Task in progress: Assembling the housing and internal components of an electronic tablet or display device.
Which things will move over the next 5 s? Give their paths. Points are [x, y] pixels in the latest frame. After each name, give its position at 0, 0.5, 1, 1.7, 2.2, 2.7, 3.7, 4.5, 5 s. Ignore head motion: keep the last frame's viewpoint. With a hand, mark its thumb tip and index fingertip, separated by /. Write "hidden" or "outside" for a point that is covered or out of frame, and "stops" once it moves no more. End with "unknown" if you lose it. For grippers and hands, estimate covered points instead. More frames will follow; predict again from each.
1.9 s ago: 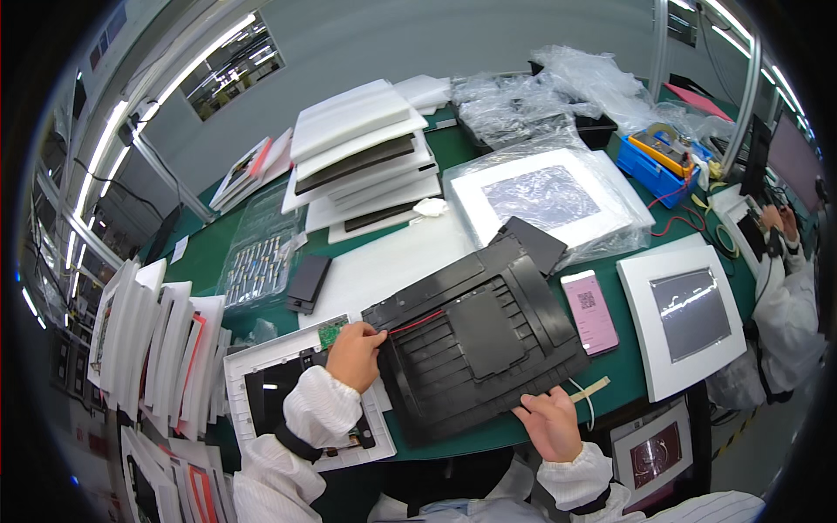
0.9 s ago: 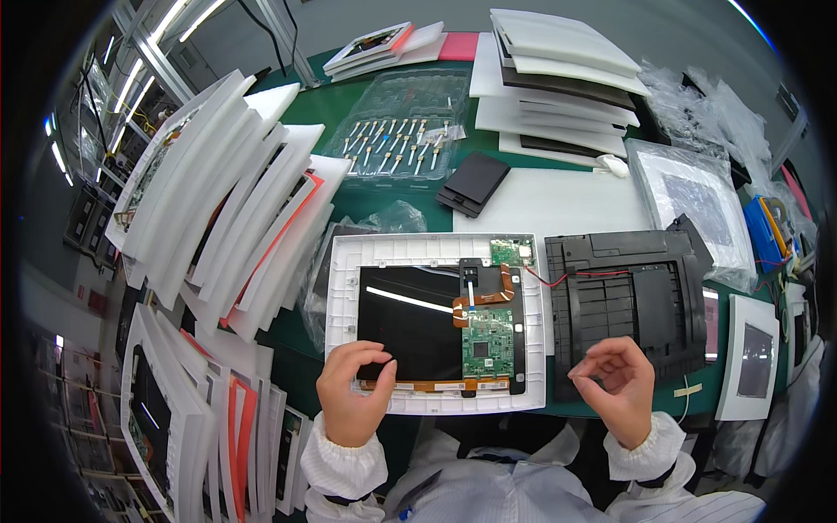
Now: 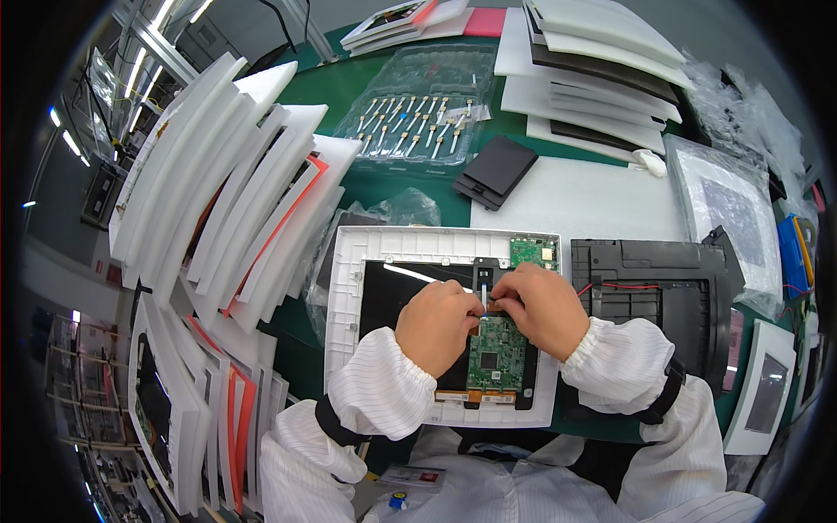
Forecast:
left hand: [473, 321]/[474, 311] [475, 322]/[475, 320] [471, 324]/[474, 317] [458, 300]/[464, 285] [469, 278]/[473, 267] [475, 280]/[479, 272] [468, 310]/[468, 298] [470, 316]/[469, 301] [480, 318]/[473, 300]
right hand: [503, 303]/[500, 300] [493, 302]/[480, 292] [482, 297]/[473, 290] [494, 289]/[502, 288] [488, 294]/[497, 302] [492, 296]/[500, 307] [492, 308]/[500, 313] [488, 311]/[496, 311] [487, 313]/[499, 314]

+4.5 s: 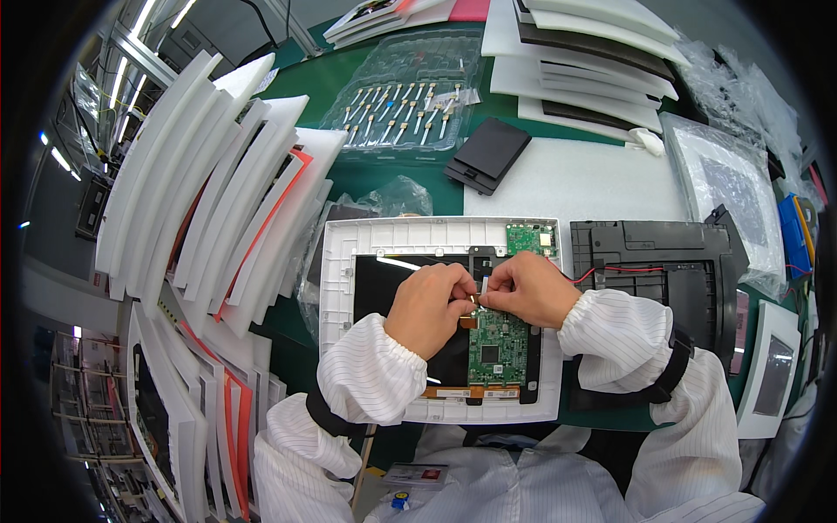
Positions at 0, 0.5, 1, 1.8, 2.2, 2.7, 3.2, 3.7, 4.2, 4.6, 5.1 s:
black plastic back cover: [654, 285] [654, 285] [654, 285] [654, 285] [654, 285] [693, 316] [749, 262] [560, 252] [512, 303] [508, 301] [510, 291]
white display frame with screen and circuit board: [442, 324] [442, 324] [442, 324] [442, 324] [443, 316] [443, 317] [512, 304] [474, 331] hidden hidden hidden
left hand: [469, 307]/[467, 291] [479, 308]/[471, 289] [479, 307]/[468, 279] [336, 352]/[317, 329] [316, 357]/[324, 350] [315, 348]/[331, 336] [394, 340]/[407, 328] [358, 346]/[366, 319] [407, 348]/[394, 312] [408, 339]/[393, 314] [397, 328]/[386, 306]

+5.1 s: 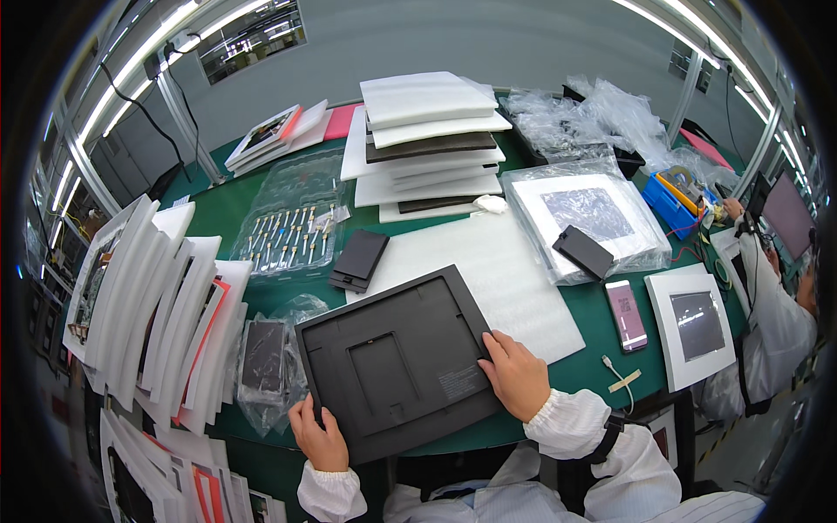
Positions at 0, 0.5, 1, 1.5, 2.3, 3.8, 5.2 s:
flat black battery pack: [583, 252] [583, 252] [583, 252] [583, 252] [583, 252] [583, 254] [575, 332]
white USB charging cable: [621, 382] [621, 382] [621, 382] [621, 382] [621, 382] [606, 365] [620, 361]
left hand: [323, 412]/[309, 397] [326, 414]/[310, 397] [321, 413]/[306, 395] [321, 411]/[305, 389] [328, 412]/[310, 390] [577, 272]/[555, 266] [571, 356]/[565, 356]
right hand: [489, 363]/[489, 336] [487, 360]/[486, 336] [482, 358]/[485, 333] [478, 359]/[482, 332] [484, 358]/[477, 331] [593, 371]/[599, 369] [602, 365]/[598, 369]

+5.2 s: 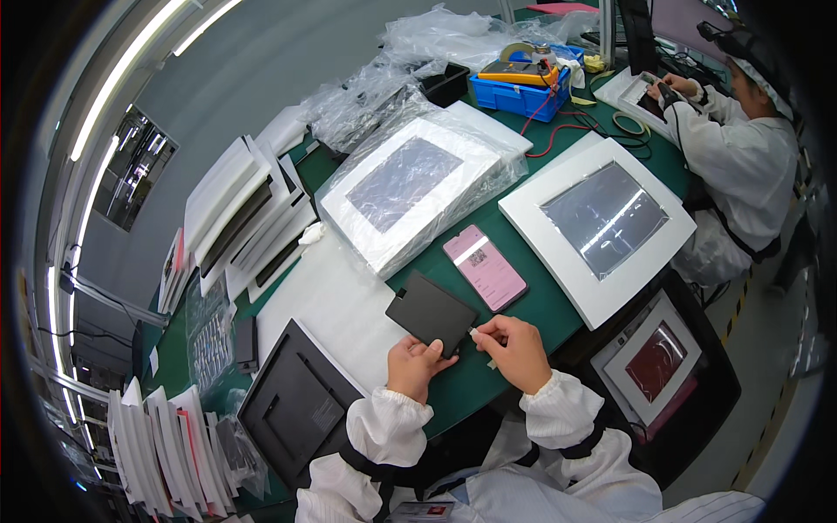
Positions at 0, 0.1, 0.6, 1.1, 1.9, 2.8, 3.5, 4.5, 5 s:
flat black battery pack: [432, 312] [432, 311] [432, 308] [434, 308] [435, 308] [390, 300] [260, 428] [284, 424] [284, 422]
white USB charging cable: [475, 335] [474, 334] [474, 332] [475, 332] [476, 332] [472, 333] [503, 347] stops
left hand: [439, 339]/[439, 338] [438, 340]/[436, 337] [441, 337]/[435, 329] [442, 337]/[437, 329] [443, 337]/[438, 327] [409, 325]/[402, 322] [268, 435]/[260, 432] [323, 451]/[295, 422] [322, 447]/[291, 415]
right hand: [478, 335]/[481, 337] [476, 335]/[481, 337] [478, 333]/[482, 333] [482, 335]/[485, 332] [480, 333]/[485, 333] [476, 337]/[483, 337] [309, 406]/[308, 398] [319, 433]/[305, 398] [322, 436]/[298, 395]

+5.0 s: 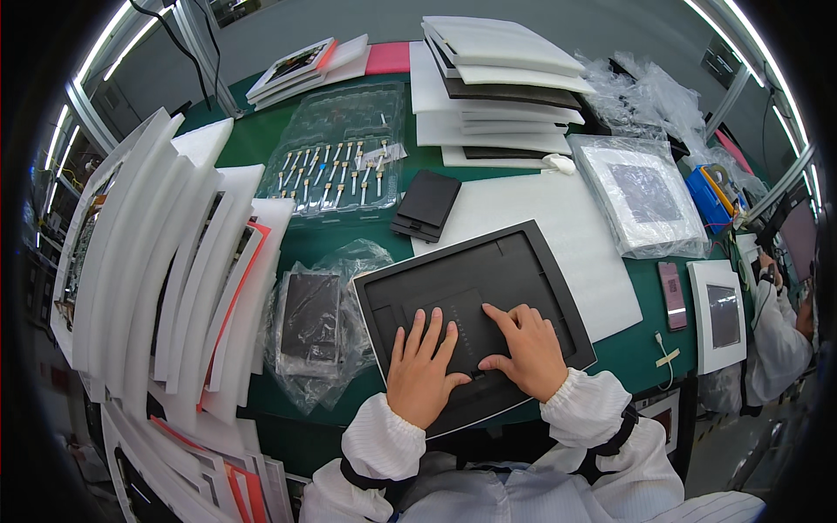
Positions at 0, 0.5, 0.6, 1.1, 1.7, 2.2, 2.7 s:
black plastic back cover: [471, 324] [471, 324] [471, 324] [473, 325] [488, 372] hidden hidden
white display frame with screen and circuit board: hidden hidden hidden hidden hidden [585, 315] [547, 286]
flat black battery pack: [458, 332] [458, 331] [457, 330] [455, 330] [462, 379] hidden hidden
left hand: [465, 379]/[451, 325] [462, 382]/[452, 327] [460, 375]/[451, 325] [395, 377]/[374, 360] [401, 481]/[357, 433] [351, 350]/[407, 319] [452, 244]/[452, 262]
right hand: [483, 367]/[491, 308] [488, 370]/[487, 311] [489, 365]/[489, 309] [570, 327]/[580, 315] [604, 325]/[592, 300] [698, 285]/[681, 266] [626, 265]/[618, 258]

